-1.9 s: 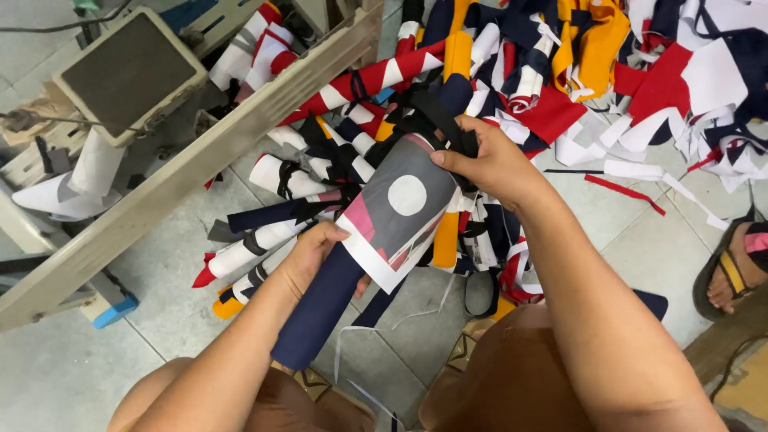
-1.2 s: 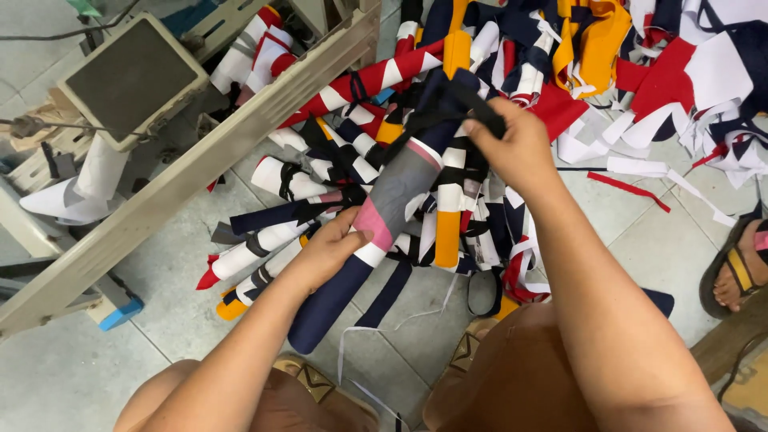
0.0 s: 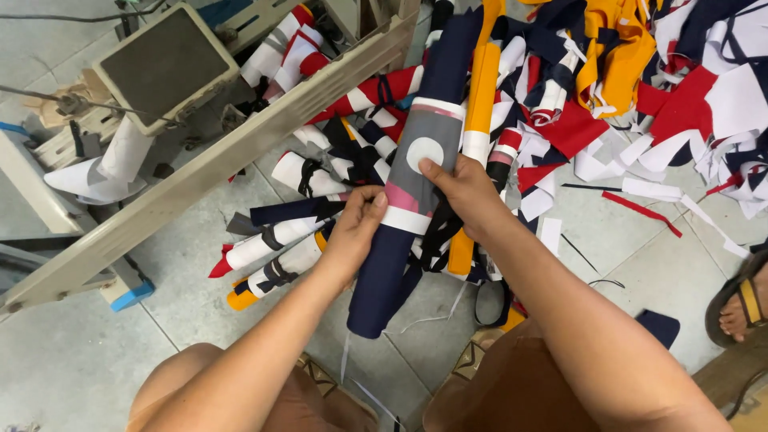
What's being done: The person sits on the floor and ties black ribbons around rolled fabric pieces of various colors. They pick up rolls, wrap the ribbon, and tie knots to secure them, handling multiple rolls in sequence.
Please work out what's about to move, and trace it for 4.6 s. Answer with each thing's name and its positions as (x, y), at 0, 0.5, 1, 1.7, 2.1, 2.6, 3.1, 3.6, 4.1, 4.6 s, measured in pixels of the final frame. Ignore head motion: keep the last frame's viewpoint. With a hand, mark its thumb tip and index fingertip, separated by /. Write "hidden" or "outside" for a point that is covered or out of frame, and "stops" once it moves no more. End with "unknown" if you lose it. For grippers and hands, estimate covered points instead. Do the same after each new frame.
navy fabric roll: (415, 174) (393, 186) (374, 191) (383, 193) (364, 283) (366, 262) (421, 429) (441, 359) (427, 362) (402, 354)
gray printed paper with white circle: (422, 166) (398, 177) (373, 181) (384, 191) (388, 277) (379, 258) (421, 429) (454, 360) (443, 361) (439, 360)
black ribbon: (442, 228) (433, 230) (420, 224) (425, 222) (436, 264) (402, 246) (414, 380) (500, 404) (475, 391) (459, 372)
left hand: (382, 195)/(385, 194) (397, 206)/(387, 190) (393, 216)/(387, 210) (394, 231)/(400, 224) (365, 302)/(375, 271) (387, 295)/(367, 255) (404, 382)/(405, 375) (498, 423)/(469, 402) (455, 398)/(431, 408) (443, 384)/(434, 409)
right hand: (419, 155)/(416, 161) (391, 180)/(402, 177) (416, 159)/(401, 180) (429, 207)/(413, 195) (451, 256)/(447, 250) (405, 281)/(407, 268) outside (491, 407)/(507, 424) (494, 410)/(491, 401) (465, 415)/(464, 406)

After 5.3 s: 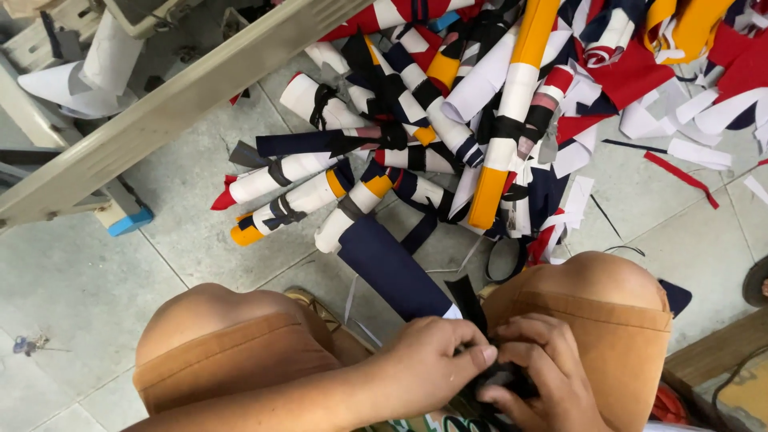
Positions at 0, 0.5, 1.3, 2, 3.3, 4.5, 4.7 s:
navy fabric roll: (438, 312) (462, 339) (393, 131) (363, 92) (340, 100) stops
gray printed paper with white circle: (454, 317) (487, 364) (413, 172) (371, 93) (332, 104) stops
black ribbon: (486, 360) (491, 362) (403, 159) (356, 97) (345, 96) stops
yellow fabric roll: (512, 110) (512, 110) (512, 110) (519, 97) (455, 104) (424, 106) (433, 110)
yellow printed paper with dark circle: (510, 115) (510, 115) (510, 115) (519, 111) (447, 124) (424, 117) (433, 121)
black ribbon: (508, 128) (508, 128) (508, 128) (513, 129) (438, 149) (428, 135) (436, 141)
left hand: (492, 352)/(484, 364) (439, 382)/(416, 371) (360, 158)/(357, 159) (360, 116)/(352, 79) (441, 136)/(438, 110) (439, 141)/(405, 100) (448, 156)/(416, 109)
right hand: (484, 395)/(497, 351) (524, 362)/(538, 366) (439, 170)/(449, 159) (491, 140)/(543, 113) (462, 150)/(468, 131) (467, 111)/(469, 98) (464, 124)/(465, 105)

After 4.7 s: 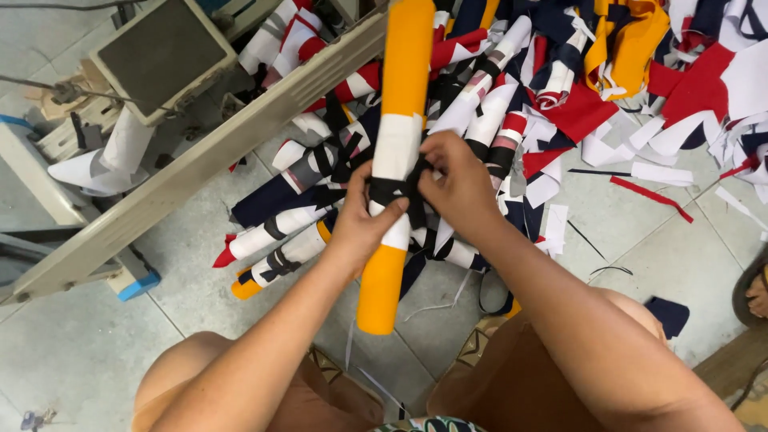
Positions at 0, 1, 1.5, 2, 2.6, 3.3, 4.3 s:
yellow fabric roll: (395, 166) (392, 199) (402, 191) (360, 210) (395, 155) (370, 162) (338, 184)
yellow printed paper with dark circle: (394, 175) (394, 193) (407, 187) (370, 203) (398, 176) (420, 165) (423, 176)
black ribbon: (398, 191) (390, 214) (396, 219) (568, 88) (414, 90) (379, 89) (361, 102)
left hand: (408, 203)/(380, 166) (402, 238)/(378, 197) (376, 238)/(383, 193) (351, 235)/(355, 201) (373, 173)/(375, 158) (367, 179)/(370, 158) (299, 157)/(348, 146)
right hand: (421, 175)/(420, 159) (406, 217)/(406, 209) (409, 214)/(411, 210) (633, 90)/(647, 79) (418, 185)/(410, 174) (457, 164)/(439, 153) (468, 154)/(455, 144)

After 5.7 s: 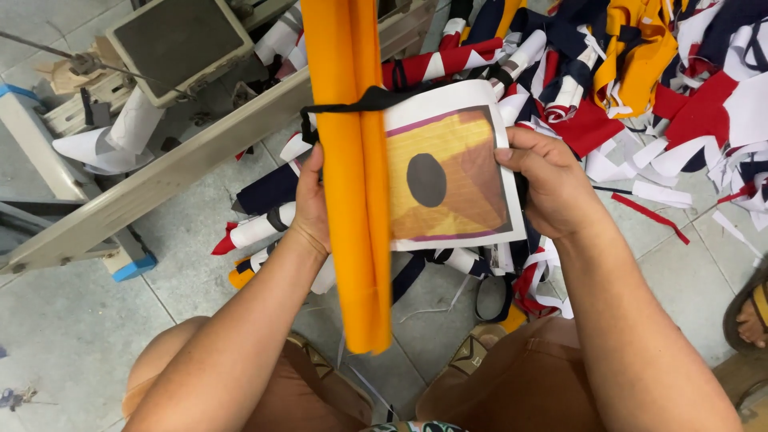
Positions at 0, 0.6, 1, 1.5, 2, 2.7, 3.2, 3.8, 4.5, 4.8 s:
yellow fabric roll: (354, 168) (369, 170) (369, 166) (361, 182) (343, 185) (340, 182) (343, 182) (349, 179) (357, 179) (357, 177)
yellow printed paper with dark circle: (444, 170) (452, 173) (440, 169) (407, 208) (437, 166) (453, 159) (452, 160) (453, 160) (463, 155) (461, 153)
black ribbon: (374, 98) (380, 99) (389, 99) (380, 137) (359, 74) (372, 77) (372, 79) stops
left hand: (322, 147)/(368, 147) (324, 147)/(373, 151) (326, 144)/(377, 151) (384, 171)/(368, 163) (330, 166)/(355, 141) (319, 165)/(348, 141) stops
right hand: (497, 151)/(479, 141) (490, 154)/(469, 140) (472, 167)/(453, 143) (419, 195)/(397, 172) (491, 147)/(480, 135) (515, 141)/(503, 120) (516, 143)/(504, 120) (502, 144)/(495, 120) (501, 135)/(495, 129) (500, 134)/(494, 128)

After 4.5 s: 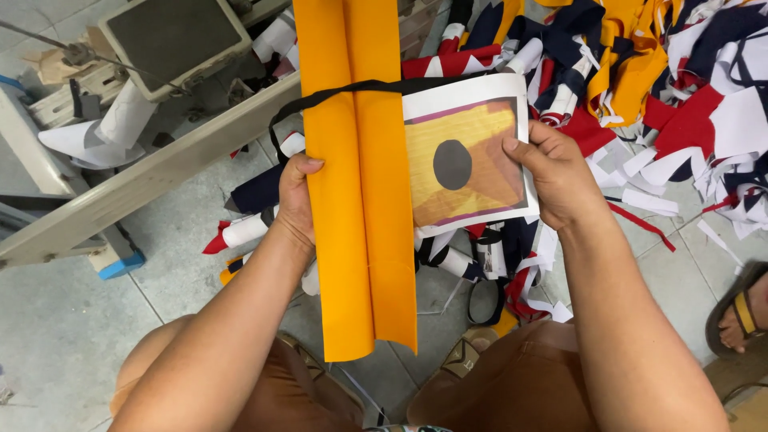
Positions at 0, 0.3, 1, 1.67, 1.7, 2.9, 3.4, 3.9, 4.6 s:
yellow fabric roll: (358, 180) (357, 177) (361, 174) (355, 180) (355, 180) (344, 173) (352, 174) (354, 170) (372, 162)
yellow printed paper with dark circle: (464, 158) (463, 156) (461, 159) (449, 173) (449, 174) (451, 159) (458, 157) (461, 156) (442, 173)
black ribbon: (374, 85) (372, 84) (371, 85) (371, 84) (371, 83) (373, 75) (384, 84) (385, 83) (394, 104)
left hand: (323, 163)/(356, 139) (322, 163)/(354, 138) (324, 166)/(354, 135) (321, 169)/(355, 133) (321, 169)/(356, 133) (308, 167)/(344, 126) (318, 174)/(354, 131) (322, 173)/(354, 134) (374, 148)/(354, 140)
right hand: (502, 140)/(497, 134) (501, 138)/(496, 132) (497, 143)/(497, 129) (445, 182)/(462, 135) (445, 182)/(462, 136) (468, 175)/(467, 155) (464, 169)/(471, 153) (462, 170)/(476, 155) (446, 185)/(436, 158)

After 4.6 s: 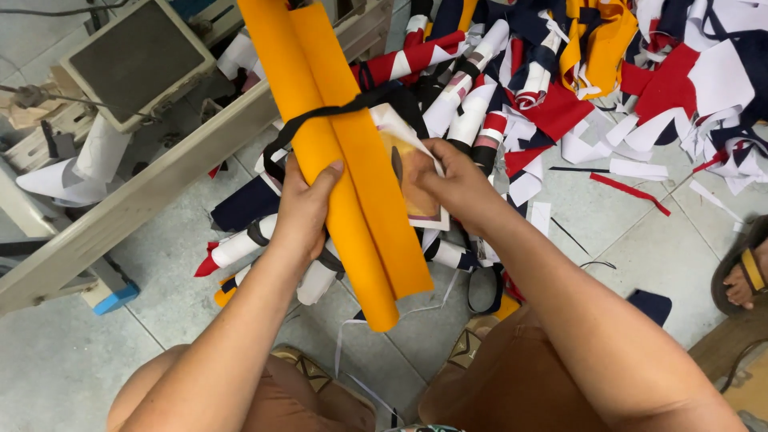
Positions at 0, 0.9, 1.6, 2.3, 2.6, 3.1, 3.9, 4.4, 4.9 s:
yellow fabric roll: (342, 166) (352, 166) (375, 178) (393, 160) (392, 158) (392, 158) (386, 156) stops
yellow printed paper with dark circle: (413, 168) (424, 148) (425, 133) (481, 92) (480, 90) (476, 93) (469, 98) stops
black ribbon: (354, 104) (352, 121) (361, 113) (376, 85) (375, 83) (376, 85) (372, 93) stops
left hand: (339, 151)/(321, 145) (319, 180)/(340, 148) (342, 156)/(348, 159) (293, 141)/(326, 138) (306, 151)/(329, 148) (323, 156)/(327, 148) (334, 162)/(321, 152) stops
right hand: (418, 179)/(406, 153) (406, 148)/(402, 147) (391, 165)/(394, 144) (439, 121)/(448, 102) (440, 120)/(445, 99) (437, 126)/(444, 106) (433, 133)/(441, 115) (428, 133)/(438, 115) (427, 132)/(438, 115)

